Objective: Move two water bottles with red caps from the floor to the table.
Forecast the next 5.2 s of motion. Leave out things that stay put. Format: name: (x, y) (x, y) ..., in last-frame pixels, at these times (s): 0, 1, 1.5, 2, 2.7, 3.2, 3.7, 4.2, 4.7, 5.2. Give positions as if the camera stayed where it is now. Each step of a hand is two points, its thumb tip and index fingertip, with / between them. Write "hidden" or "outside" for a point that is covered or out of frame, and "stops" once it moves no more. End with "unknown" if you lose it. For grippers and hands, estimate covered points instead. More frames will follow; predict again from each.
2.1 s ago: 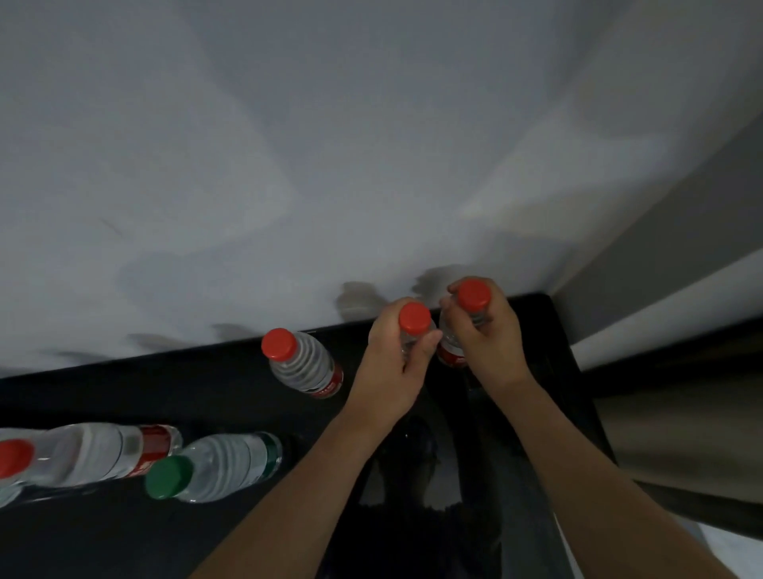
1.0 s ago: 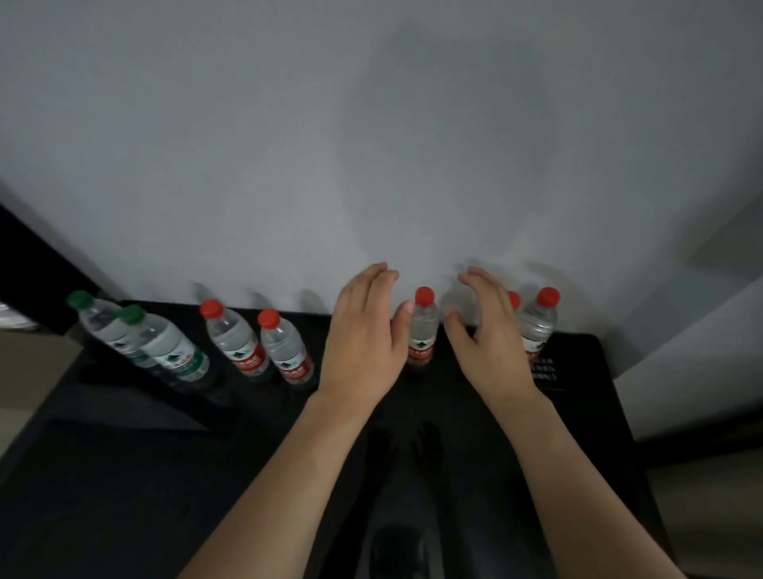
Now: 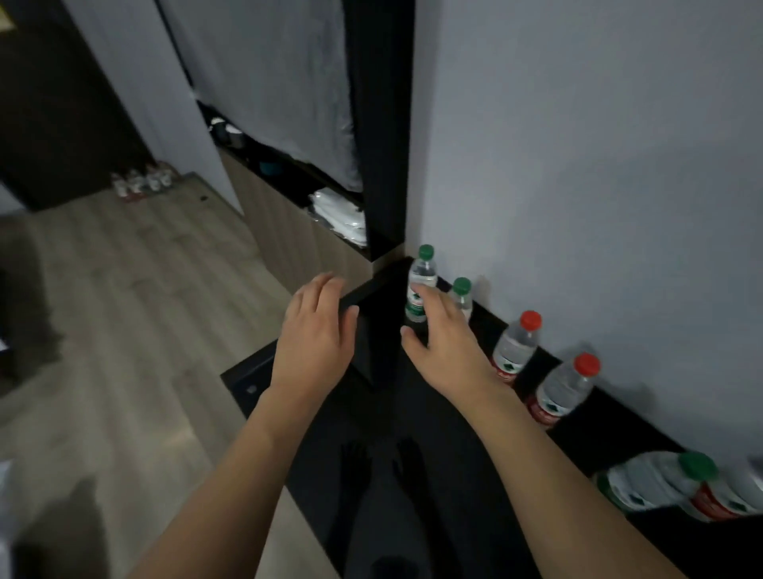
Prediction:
left hand: (350, 310)/(339, 286) (36, 286)/(17, 270) outside outside outside outside outside outside outside (15, 68)/(14, 65)
right hand: (403, 326)/(412, 279) (85, 273)/(90, 238) outside outside outside outside (12, 97)/(18, 90) (7, 85)/(9, 76) (11, 73)/(15, 69) (39, 69)/(45, 66)

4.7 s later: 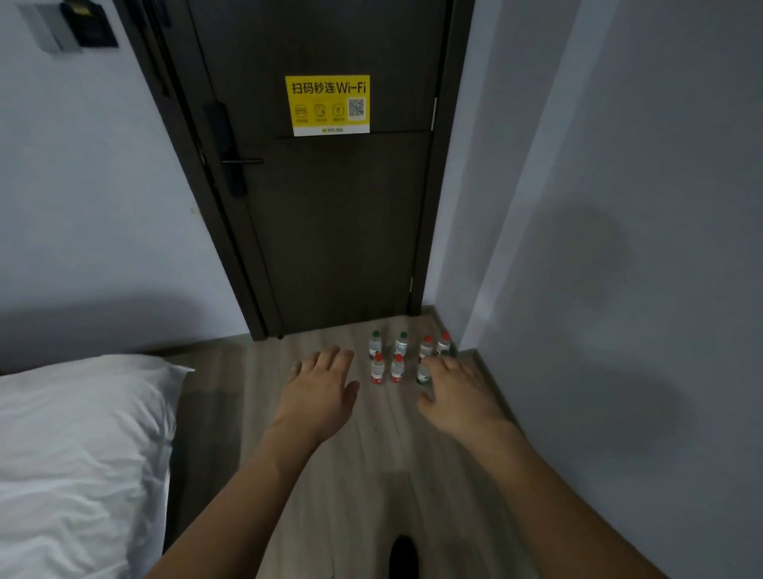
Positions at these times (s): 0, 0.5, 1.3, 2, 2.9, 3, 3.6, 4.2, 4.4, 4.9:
red-capped water bottle: (378, 369) (378, 369) (378, 369) (374, 364) (422, 184) (428, 181) (483, 194) (591, 279) (612, 347) (689, 561)
red-capped water bottle: (397, 368) (397, 368) (397, 368) (399, 363) (457, 216) (464, 218) (517, 241) (591, 365) (590, 440) outside
left hand: (356, 381)/(350, 348) (377, 268)/(373, 252) (377, 329)/(377, 320) (379, 358)/(379, 351) (425, 151)/(423, 152) (433, 148)/(431, 148) (500, 160)/(498, 162) (630, 247)/(629, 248) (666, 316)/(671, 324) outside
right hand: (419, 393)/(421, 360) (418, 278)/(424, 262) (401, 333)/(406, 324) (393, 355)/(397, 354) (461, 179)/(463, 188) (467, 181)/(469, 189) (532, 200)/(529, 213) (641, 320)/(622, 331) (661, 405)/(632, 409) outside

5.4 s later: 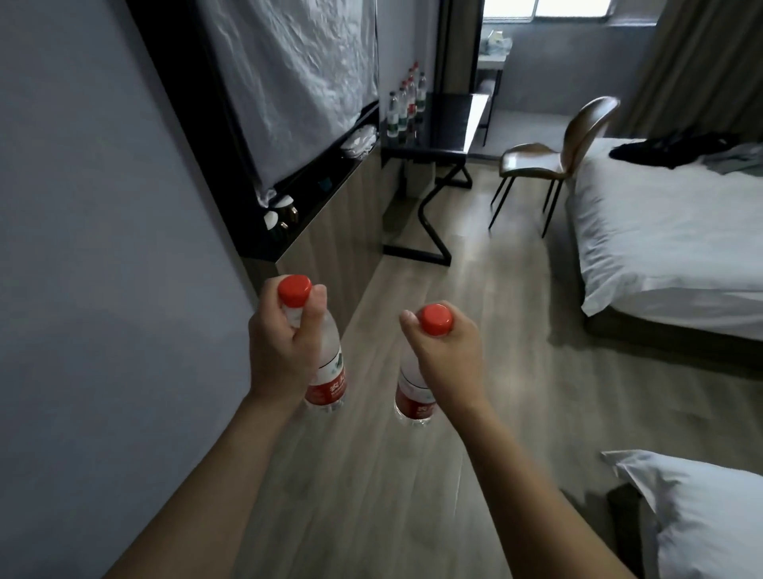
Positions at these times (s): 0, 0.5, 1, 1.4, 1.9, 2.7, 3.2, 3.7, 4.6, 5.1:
red-capped water bottle: (316, 347) (373, 232) (403, 152) (445, 119) (462, 93) (477, 67) (505, 51) (513, 48) (502, 39) (499, 32)
red-capped water bottle: (422, 367) (438, 268) (454, 190) (481, 152) (491, 133) (504, 98) (526, 76) (533, 73) (518, 64) (507, 59)
left hand: (315, 287)/(307, 292) (374, 209)/(367, 218) (407, 137)/(400, 148) (445, 110)/(438, 119) (460, 88)/(455, 97) (479, 62)/(475, 67) (504, 47)/(500, 51) (512, 44)/(508, 50) (500, 40)/(496, 45) (494, 39)/(491, 43)
right hand: (406, 311)/(422, 334) (429, 225)/(440, 242) (449, 155)/(457, 169) (476, 124)/(482, 136) (488, 108)/(493, 117) (504, 76)/(507, 84) (526, 59)/(528, 64) (533, 54)/(536, 62) (515, 50)/(519, 56) (504, 48)/(507, 53)

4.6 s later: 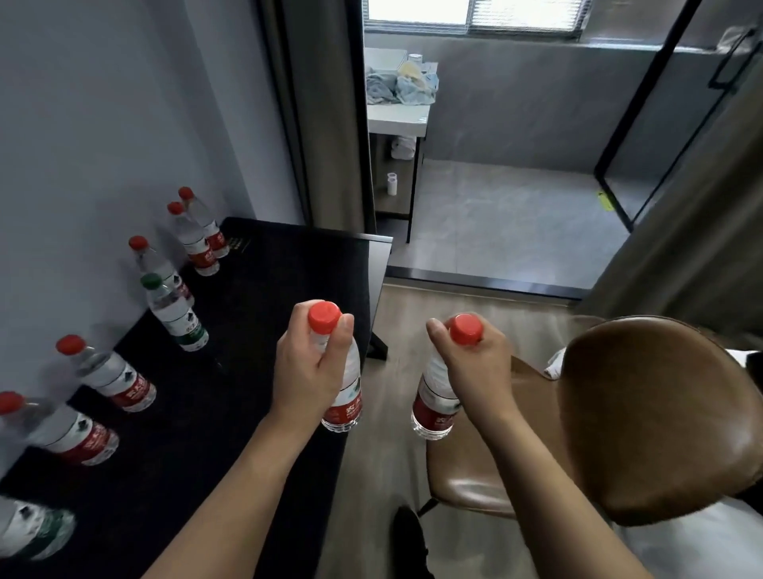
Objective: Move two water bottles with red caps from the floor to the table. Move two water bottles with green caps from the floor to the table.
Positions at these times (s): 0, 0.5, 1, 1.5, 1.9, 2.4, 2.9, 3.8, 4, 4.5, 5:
red-capped water bottle: (337, 370) (344, 273) (286, 241) (237, 251) (228, 244) (240, 237) (244, 239) (241, 243) (241, 243) (241, 243) hidden
red-capped water bottle: (444, 380) (409, 293) (358, 258) (281, 250) (256, 246) (258, 237) (257, 238) (256, 232) (256, 232) (256, 232) hidden
left hand: (344, 316)/(337, 316) (348, 224)/(342, 231) (283, 196)/(279, 204) (229, 209)/(224, 218) (225, 208)/(218, 214) (238, 213)/(231, 215) (249, 219)/(238, 219) (205, 221)/(182, 215) (179, 234)/(153, 230) (52, 398)/outside outside
right hand: (430, 319)/(446, 341) (397, 231)/(408, 246) (327, 201)/(338, 211) (243, 198)/(257, 205) (221, 199)/(231, 204) (230, 204)/(234, 203) (233, 210)/(234, 206) (223, 199)/(213, 182) (200, 212)/(187, 193) (97, 329)/(61, 311) outside

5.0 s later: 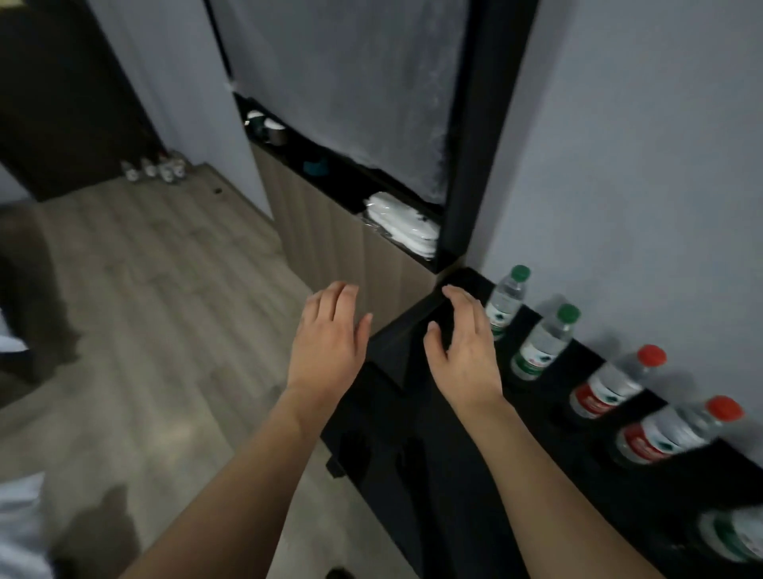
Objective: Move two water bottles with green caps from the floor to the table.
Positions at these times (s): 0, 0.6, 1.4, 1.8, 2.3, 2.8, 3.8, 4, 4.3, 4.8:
left hand: (364, 314)/(351, 291) (116, 371)/(85, 355) (0, 352)/outside (19, 285)/outside outside outside outside outside outside outside
right hand: (435, 324)/(446, 288) (212, 332)/(212, 297) (99, 308)/(92, 273) (105, 258)/(100, 231) (76, 189)/(73, 166) (18, 142)/(14, 122) outside outside outside outside

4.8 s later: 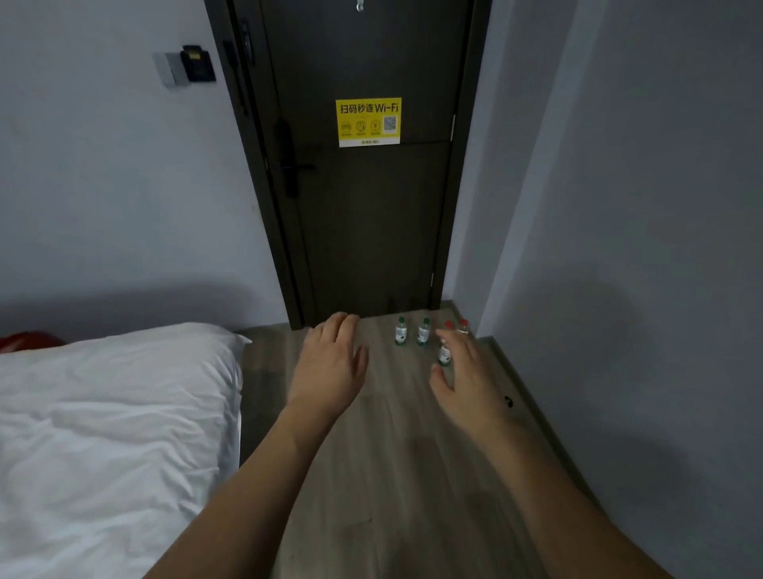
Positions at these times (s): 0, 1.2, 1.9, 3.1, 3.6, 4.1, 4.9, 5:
green-capped water bottle: (401, 331) (401, 331) (401, 331) (402, 330) (401, 269) (404, 185) (453, 201) (465, 205)
green-capped water bottle: (423, 332) (423, 332) (423, 332) (422, 330) (422, 284) (432, 205) (476, 228) (487, 235)
left hand: (363, 344)/(352, 318) (365, 192)/(360, 184) (366, 178)/(363, 173) (406, 323)/(406, 319) (403, 254)/(404, 251) (405, 163)/(406, 158) (461, 178)/(469, 171) (474, 181)/(482, 174)
right hand: (432, 366)/(433, 330) (404, 208)/(406, 195) (400, 192)/(404, 182) (419, 319)/(423, 320) (421, 270)/(424, 271) (437, 178)/(438, 183) (490, 198)/(486, 204) (501, 203)/(497, 211)

